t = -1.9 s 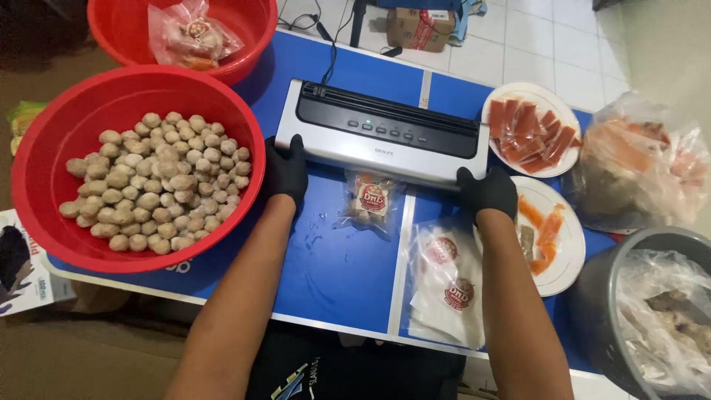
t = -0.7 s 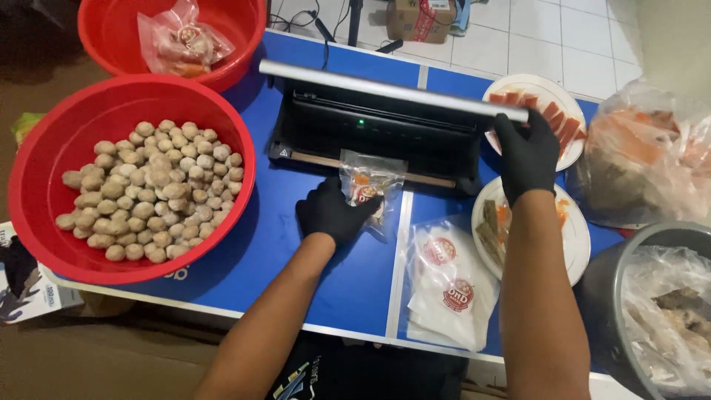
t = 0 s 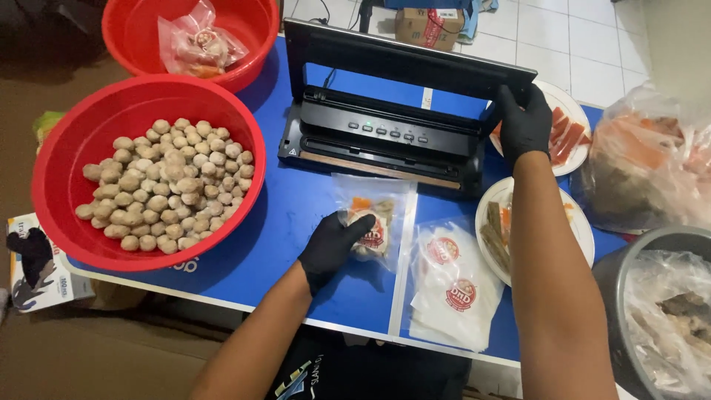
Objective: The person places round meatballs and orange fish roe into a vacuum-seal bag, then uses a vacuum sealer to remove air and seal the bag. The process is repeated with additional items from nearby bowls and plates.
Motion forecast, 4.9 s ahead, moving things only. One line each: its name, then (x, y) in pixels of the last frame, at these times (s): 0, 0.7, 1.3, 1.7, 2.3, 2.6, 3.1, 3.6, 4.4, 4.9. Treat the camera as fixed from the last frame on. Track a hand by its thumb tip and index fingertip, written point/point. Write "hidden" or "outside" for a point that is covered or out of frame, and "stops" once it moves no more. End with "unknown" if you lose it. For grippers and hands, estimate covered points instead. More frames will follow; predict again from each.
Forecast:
filled, sealed food pouch with red logo: (371, 222) (371, 227) (371, 250) (370, 253) (382, 256) (400, 246) (359, 248) (374, 260) (380, 243) (283, 193)
left hand: (374, 216)/(373, 226) (354, 206)/(373, 219) (380, 229)/(382, 241) (361, 233)/(371, 239) (334, 230)/(379, 247) (345, 262)/(344, 227) (361, 252)/(371, 229) (370, 281)/(388, 244) (325, 230)/(342, 259) (262, 150)/(268, 175)
right hand: (498, 85)/(510, 88) (389, 239)/(400, 221) (400, 265)/(394, 267) (385, 279)/(385, 257) (387, 279)/(386, 266) (403, 275)/(432, 251) (401, 293)/(409, 266) (379, 293)/(399, 253) (386, 265)/(376, 246) (388, 286)/(376, 268)

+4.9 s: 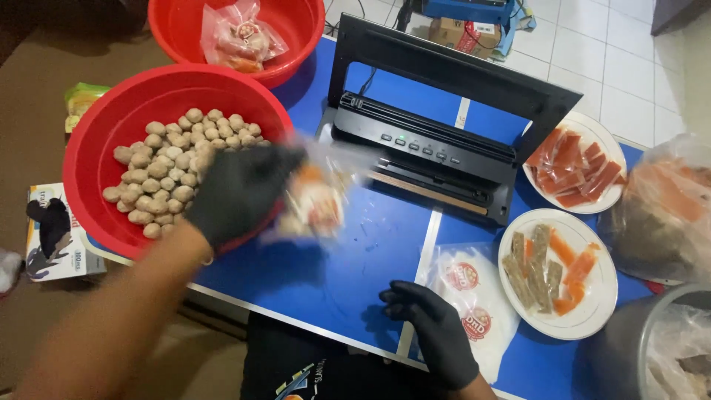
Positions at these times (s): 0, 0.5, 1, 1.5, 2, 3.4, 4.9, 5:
filled, sealed food pouch with red logo: (313, 198) (219, 18) (228, 23) (256, 41) stops
clear vacuum bag with red logo: (471, 313) (471, 313) (471, 313) (471, 313) (465, 309) (431, 301) (291, 319) (278, 334)
left hand: (300, 154)/(300, 179) (210, 43)/(184, 23) (189, 6)/(189, 12) (213, 40)/(212, 46) (385, 291)/(395, 277) (385, 332)/(397, 309) (294, 318)/(291, 299) (269, 317)/(280, 297)
right hand: (405, 303)/(393, 282) (444, 330)/(428, 308) (451, 324)/(439, 303) (501, 327)/(505, 306) (453, 318)/(461, 296) (467, 307)/(447, 306) (294, 335)/(303, 331) (290, 340)/(275, 321)

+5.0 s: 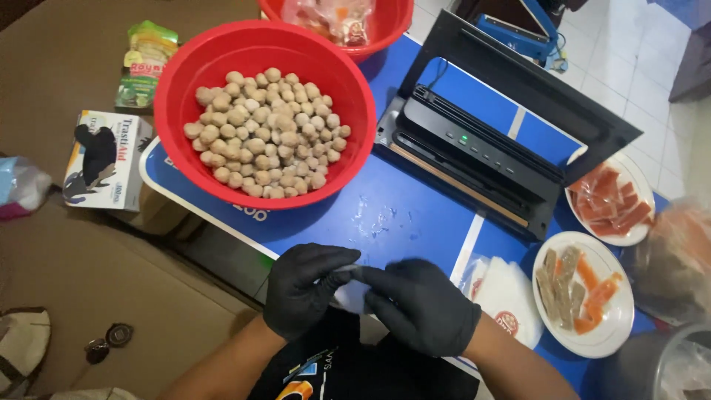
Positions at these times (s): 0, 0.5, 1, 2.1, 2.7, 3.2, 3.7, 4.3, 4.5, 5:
clear vacuum bag with red logo: (352, 291) (340, 290) (319, 275) (225, 85) (260, 91) (275, 118) (270, 123) (274, 128) stops
left hand: (348, 274)/(356, 258) (344, 274)/(350, 257) (345, 290)/(326, 221) (293, 103)/(196, 33) (301, 134)/(214, 30) (269, 87)/(243, 58) (252, 73)/(244, 60) (259, 77)/(258, 80) stops
right hand: (369, 297)/(351, 279) (358, 288)/(352, 298) (338, 277)/(312, 251) (304, 122)/(292, 91) (306, 103)/(305, 110) (319, 63)/(311, 74) (326, 76)/(316, 77) (306, 98)/(303, 89) (304, 97)/(301, 88) (297, 104)/(295, 99)

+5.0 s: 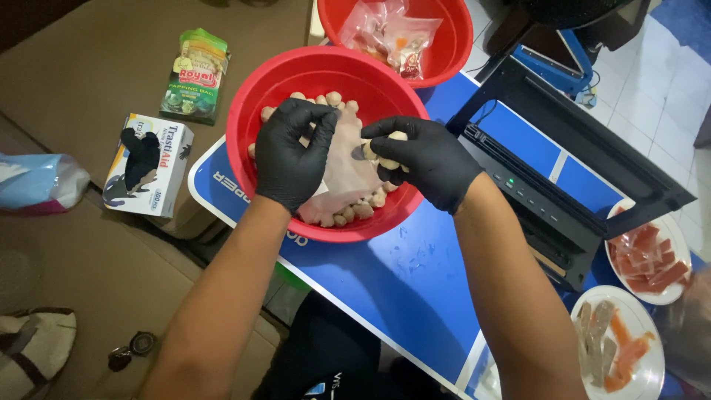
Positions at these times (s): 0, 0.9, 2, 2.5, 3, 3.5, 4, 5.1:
clear vacuum bag with red logo: (342, 167) (345, 167) (364, 157) (364, 156) (363, 155) (363, 159) (518, 199) (567, 352)
handful of small meatballs: (388, 149) (376, 138) (371, 150) (366, 156) (361, 163) (355, 170) (495, 214) (539, 328)
left hand: (334, 116)/(333, 116) (342, 118)/(341, 110) (366, 113)/(361, 105) (365, 117)/(361, 109) (356, 119)/(357, 108) (345, 114)/(349, 105) (387, 219)/(398, 209) (539, 341)/(530, 317)
right hand: (370, 144)/(365, 136) (355, 159)/(363, 133) (378, 129)/(380, 120) (399, 134)/(382, 108) (376, 132)/(382, 106) (396, 148)/(396, 134) (580, 195)/(574, 182) (626, 382)/(620, 386)

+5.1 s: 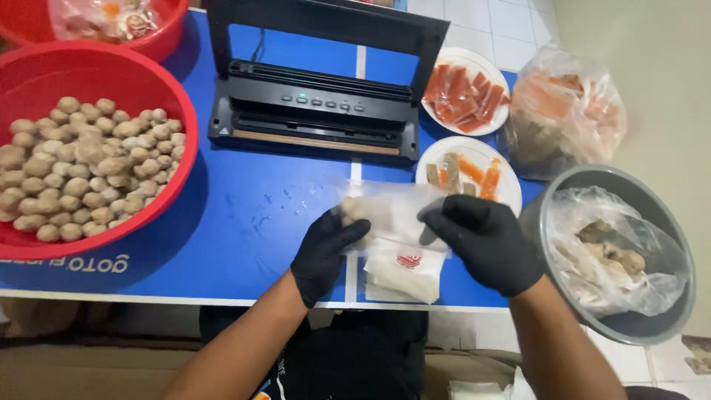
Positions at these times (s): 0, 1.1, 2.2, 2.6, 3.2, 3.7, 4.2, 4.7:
clear vacuum bag with red logo: (389, 217) (350, 210) (347, 227) (356, 240) (360, 245) (347, 251) (351, 250) (352, 247)
handful of small meatballs: (358, 211) (334, 223) (318, 239) (318, 246) (325, 252) (312, 250) (316, 249) (319, 250)
large meatball: hidden hidden (433, 223) (400, 234) (359, 253) (341, 248) (349, 240) (352, 238)
left hand: (373, 221)/(367, 205) (317, 209)/(332, 197) (312, 222)/(321, 210) (317, 230)/(325, 219) (332, 257)/(338, 226) (342, 268)/(336, 237) (340, 255)/(338, 232) (336, 250)/(341, 246)
right hand: (423, 213)/(424, 219) (565, 227)/(577, 238) (432, 246)/(445, 197) (405, 252)/(411, 218) (383, 264)/(380, 243) (379, 260)/(367, 245) (388, 243)/(388, 254) (391, 250)/(388, 240)

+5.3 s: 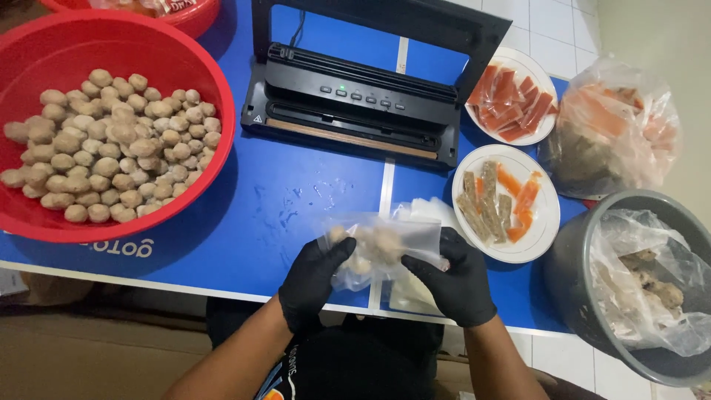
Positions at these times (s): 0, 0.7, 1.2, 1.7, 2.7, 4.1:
clear vacuum bag with red logo: (380, 249) (385, 251) (385, 253) (357, 236) (364, 235) (379, 256)
large meatball: (382, 244) (375, 248) (373, 249) (355, 238) (362, 235) (371, 260)
brown seasoning sachet: (489, 183) (489, 183) (489, 183) (489, 183) (503, 201) (395, 241)
left hand: (363, 246)/(366, 252) (360, 226)/(372, 244) (348, 236)/(375, 238) (344, 231)/(351, 229) (354, 235)/(357, 225) (362, 270)/(372, 246)
right hand: (396, 258)/(408, 236) (392, 258)/(445, 228) (391, 263)/(414, 228) (441, 240)/(438, 231) (503, 227)/(506, 201) (451, 260)/(433, 242)

